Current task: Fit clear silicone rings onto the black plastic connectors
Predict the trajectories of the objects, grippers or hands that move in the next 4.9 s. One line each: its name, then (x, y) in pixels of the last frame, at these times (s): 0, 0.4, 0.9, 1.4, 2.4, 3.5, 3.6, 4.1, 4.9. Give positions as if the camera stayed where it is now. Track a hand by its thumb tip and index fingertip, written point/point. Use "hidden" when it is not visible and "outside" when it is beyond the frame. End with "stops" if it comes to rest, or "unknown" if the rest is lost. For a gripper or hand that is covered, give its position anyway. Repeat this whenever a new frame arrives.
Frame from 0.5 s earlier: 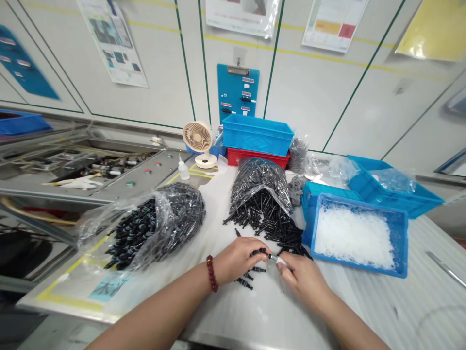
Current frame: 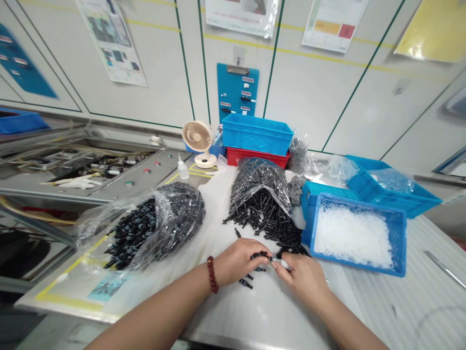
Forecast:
white-handled metal ring tool: (282, 262) (286, 255) (284, 248) (283, 248) (281, 254) (276, 260) (274, 263) (279, 266) (276, 260)
black plastic connector: (260, 255) (250, 232) hidden hidden hidden hidden hidden hidden hidden
black plastic connector: (238, 233) (238, 234) (238, 236) (248, 233) (255, 244) (259, 254) (260, 258) (262, 259) (257, 253)
left hand: (268, 259)/(272, 259) (260, 237)/(263, 231) (246, 239)/(241, 235) (251, 236)/(256, 230) (259, 248)/(259, 249) (261, 259)/(264, 258) (262, 262)/(265, 260) (269, 265)/(269, 264) (266, 258)/(269, 257)
right hand: (276, 261)/(286, 273) (283, 256)/(286, 264) (286, 253)/(278, 250) (285, 251)/(283, 260) (284, 259)/(285, 268) (280, 265)/(281, 274) (280, 266)/(279, 273) (275, 265)/(284, 275) (280, 265)/(278, 272)

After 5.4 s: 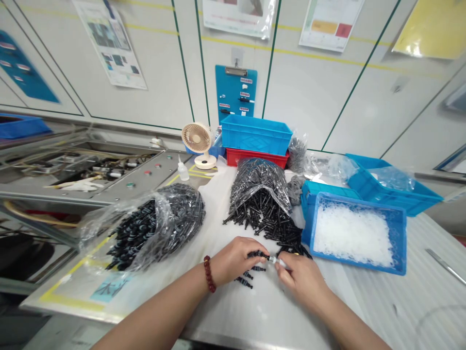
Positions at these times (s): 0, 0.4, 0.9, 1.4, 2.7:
white-handled metal ring tool: (277, 262) (279, 263) (280, 263) (288, 252) (286, 254)
black plastic connector: (258, 254) (259, 256) (259, 258) (256, 236) hidden
left hand: (267, 259)/(270, 257) (267, 261)/(271, 260) (267, 261)/(271, 260) (261, 238)/(266, 236) (232, 283)/(251, 261)
right hand: (279, 263)/(282, 273) (278, 264)/(284, 274) (276, 261)/(285, 271) (280, 252)/(288, 262) (280, 253)/(289, 266)

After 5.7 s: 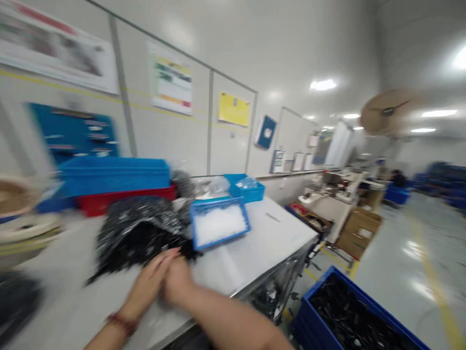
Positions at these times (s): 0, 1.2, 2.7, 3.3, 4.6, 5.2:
white-handled metal ring tool: hidden (171, 259) (203, 252) (167, 238) (170, 261) (169, 266)
black plastic connector: hidden hidden hidden (132, 260) (136, 264) (142, 266)
left hand: (175, 250)/(183, 253) (152, 282)/(163, 273) (173, 265)/(179, 268) (146, 245)/(151, 251) (150, 265)/(152, 265) (155, 266)/(161, 264)
right hand: (153, 259)/(158, 261) (170, 253)/(171, 242) (204, 256)/(198, 255) (165, 239)/(164, 247) (170, 263)/(176, 267) (165, 268)/(173, 273)

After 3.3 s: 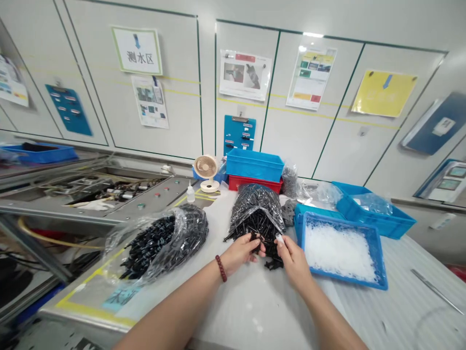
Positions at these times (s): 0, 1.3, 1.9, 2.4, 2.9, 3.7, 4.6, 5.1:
white-handled metal ring tool: (280, 240) (275, 262) (273, 266) (274, 263) (275, 265) (278, 255) (274, 262) (272, 262)
black plastic connector: (256, 249) (255, 252) (259, 257) (259, 255) (258, 256) (257, 290) stops
left hand: (265, 239)/(264, 243) (261, 256)/(263, 258) (265, 261)/(269, 262) (265, 258)/(269, 260) (263, 258)/(268, 260) (258, 257)/(262, 254) (260, 253)/(265, 249) (260, 258)/(265, 260)
right hand: (279, 241)/(275, 246) (274, 264)/(279, 273) (270, 266)/(275, 276) (274, 265)/(275, 274) (271, 264)/(278, 275) (274, 256)/(281, 268) (274, 263)/(276, 273) (273, 265)/(272, 272)

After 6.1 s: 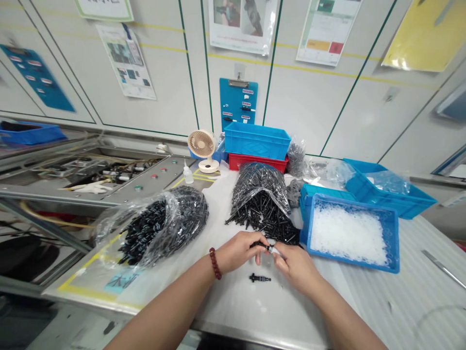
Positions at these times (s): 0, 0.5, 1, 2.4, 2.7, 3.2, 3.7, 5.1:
black plastic connector: (259, 244) (259, 247) (260, 261) stops
black plastic connector: hidden hidden (255, 242) (259, 246) (260, 245) (260, 246) (261, 243) (268, 246)
right hand: (275, 254)/(275, 262) (273, 253)/(278, 262) (278, 249)/(277, 255) (272, 258)/(272, 265) (273, 255)/(272, 264) (271, 254)/(273, 264) (274, 254)/(273, 263) (279, 245)/(271, 245)

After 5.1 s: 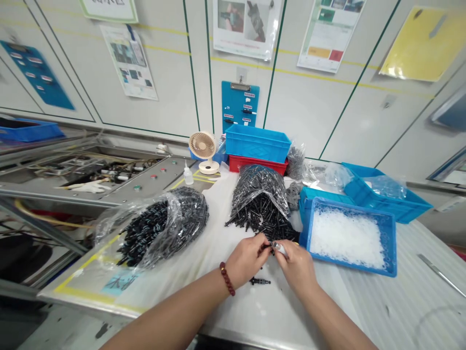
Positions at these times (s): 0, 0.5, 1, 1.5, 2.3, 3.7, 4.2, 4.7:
left hand: (268, 248)/(268, 248) (268, 249)/(268, 255) (269, 252)/(269, 258) (269, 251)/(270, 256) (273, 248)/(264, 245) (266, 244)/(269, 243) (263, 244)/(269, 247) (263, 245)/(269, 248)
right hand: (279, 246)/(272, 247) (278, 246)/(275, 248) (279, 247)/(278, 252) (281, 248)/(281, 253) (278, 253)/(276, 257) (277, 250)/(278, 261) (276, 253)/(275, 261) (275, 253)/(272, 260)

